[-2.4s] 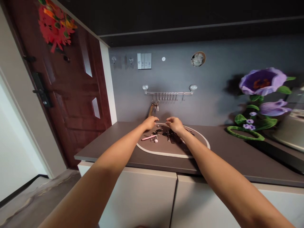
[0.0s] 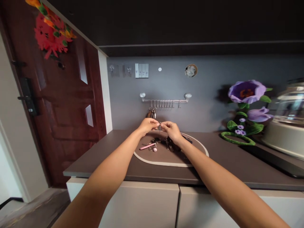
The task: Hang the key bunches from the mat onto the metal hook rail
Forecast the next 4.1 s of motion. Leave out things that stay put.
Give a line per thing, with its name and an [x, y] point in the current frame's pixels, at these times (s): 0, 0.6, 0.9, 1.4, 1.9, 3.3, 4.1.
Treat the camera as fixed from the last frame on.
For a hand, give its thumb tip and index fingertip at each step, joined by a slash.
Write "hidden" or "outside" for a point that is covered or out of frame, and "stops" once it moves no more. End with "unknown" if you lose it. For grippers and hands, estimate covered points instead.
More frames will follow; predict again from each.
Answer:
small silver key bunch: [160, 127] [160, 115] [157, 112] stops
left hand: [160, 124]/[159, 124] [151, 128]/[151, 129] [149, 131]/[149, 132] [147, 131]/[148, 132] [146, 131]/[148, 131] [156, 138]/[158, 139] [156, 133]/[154, 132]
right hand: [161, 124]/[160, 125] [162, 111]/[162, 112] [160, 108]/[160, 107] [159, 108]/[159, 108] [158, 112]/[157, 111] [162, 134]/[160, 133] [161, 134]/[159, 135]

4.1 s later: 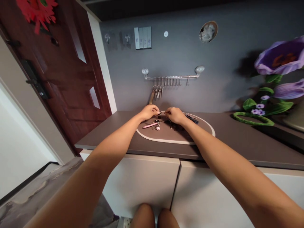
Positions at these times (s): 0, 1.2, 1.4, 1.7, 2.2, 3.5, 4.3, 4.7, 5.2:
black-headed key bunch: [160, 115] [163, 108] [164, 107] [164, 105] [166, 105] [165, 89] stops
left hand: [161, 113]/[159, 112] [161, 104]/[160, 103] [162, 105]/[160, 104] [163, 108]/[161, 105] [162, 106]/[161, 106] [158, 106]/[158, 106] [159, 108]/[158, 108] [159, 114]/[159, 112] [156, 122]/[158, 120]
right hand: [166, 114]/[164, 115] [165, 106]/[165, 106] [166, 105]/[166, 105] [166, 103]/[167, 104] [168, 101]/[169, 102] [168, 84]/[169, 85] [168, 91]/[168, 90] [167, 98]/[167, 95] [166, 111]/[165, 109]

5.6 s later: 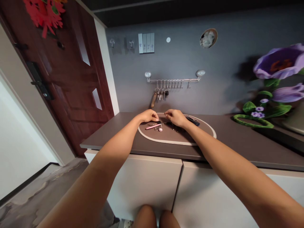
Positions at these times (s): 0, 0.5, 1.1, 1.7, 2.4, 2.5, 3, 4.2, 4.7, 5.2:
black-headed key on ring: [158, 122] [158, 118] [161, 114] [164, 114] [169, 98] [170, 93] [170, 90] [170, 93] stops
left hand: [158, 121]/[159, 121] [160, 115]/[158, 115] [161, 110]/[160, 110] [162, 109]/[161, 110] [162, 115]/[160, 118] [163, 116]/[160, 118] [163, 116]/[160, 118] [163, 117]/[161, 117] [160, 126]/[162, 124] [158, 125]/[158, 126]
right hand: [167, 115]/[164, 115] [166, 117]/[164, 117] [163, 112]/[163, 112] [165, 110]/[166, 112] [171, 95]/[172, 97] [173, 92]/[173, 93] [173, 87]/[173, 87] [171, 101]/[170, 101] [171, 114]/[169, 113] [170, 116]/[167, 115]

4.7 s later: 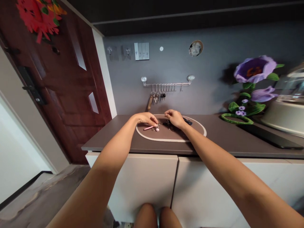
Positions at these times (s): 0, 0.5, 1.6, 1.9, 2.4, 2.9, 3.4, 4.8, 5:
key bunch with pink strap: [152, 128] [150, 126] [154, 116] [155, 116] [156, 113] [158, 115] [161, 112] [165, 98] [166, 99]
left hand: [157, 126]/[158, 124] [155, 125]/[155, 127] [157, 111]/[157, 112] [159, 111]/[159, 113] [157, 110]/[157, 113] [159, 111]/[159, 114] [161, 110]/[162, 111] [159, 111]/[160, 113] [159, 111]/[159, 114]
right hand: [166, 115]/[164, 115] [165, 116]/[162, 116] [158, 114]/[157, 113] [159, 115]/[159, 114] [162, 112]/[161, 112] [166, 108]/[165, 110] [168, 105]/[168, 108] [170, 90]/[170, 91] [170, 91]/[170, 93]

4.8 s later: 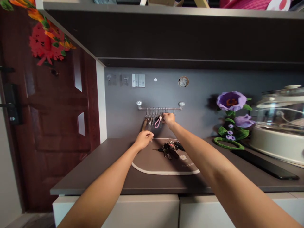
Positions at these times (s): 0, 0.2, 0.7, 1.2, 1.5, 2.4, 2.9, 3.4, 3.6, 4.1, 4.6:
key bunch with long metal keys: [165, 151] [165, 151] [165, 151] [165, 151] [165, 151] [165, 151] [161, 150] [158, 146] [159, 145] stops
left hand: [153, 135]/[154, 137] [153, 135]/[154, 138] [154, 137]/[154, 139] [155, 138]/[155, 137] [156, 134]/[156, 133] [162, 146]/[165, 146] [160, 145]/[160, 147] [158, 137]/[157, 138] [158, 135]/[157, 136] [159, 135]/[158, 136] [161, 135]/[159, 136]
right hand: [163, 113]/[163, 115] [163, 115]/[164, 116] [163, 118]/[163, 118] [163, 121]/[163, 119] [164, 122]/[164, 118] [169, 138]/[166, 136] [166, 141]/[163, 139] [166, 141]/[162, 139] [165, 141]/[162, 138] [163, 139]/[160, 139] [164, 139]/[162, 139]

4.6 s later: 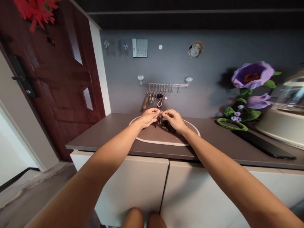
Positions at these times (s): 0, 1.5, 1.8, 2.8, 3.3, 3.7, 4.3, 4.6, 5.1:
key bunch with long metal keys: [160, 119] [168, 96] [167, 98] [167, 101] stops
left hand: [161, 111]/[160, 112] [161, 115]/[162, 118] [161, 115]/[162, 119] [161, 116]/[162, 120] [161, 117]/[163, 119] [164, 119]/[166, 118] [166, 124]/[170, 122] [164, 123]/[168, 122] [162, 118]/[164, 118]
right hand: [163, 114]/[162, 114] [171, 91]/[170, 91] [171, 91]/[170, 92] [169, 98]/[168, 97] [170, 103]/[170, 101] [175, 111]/[173, 108] [175, 116]/[171, 114] stops

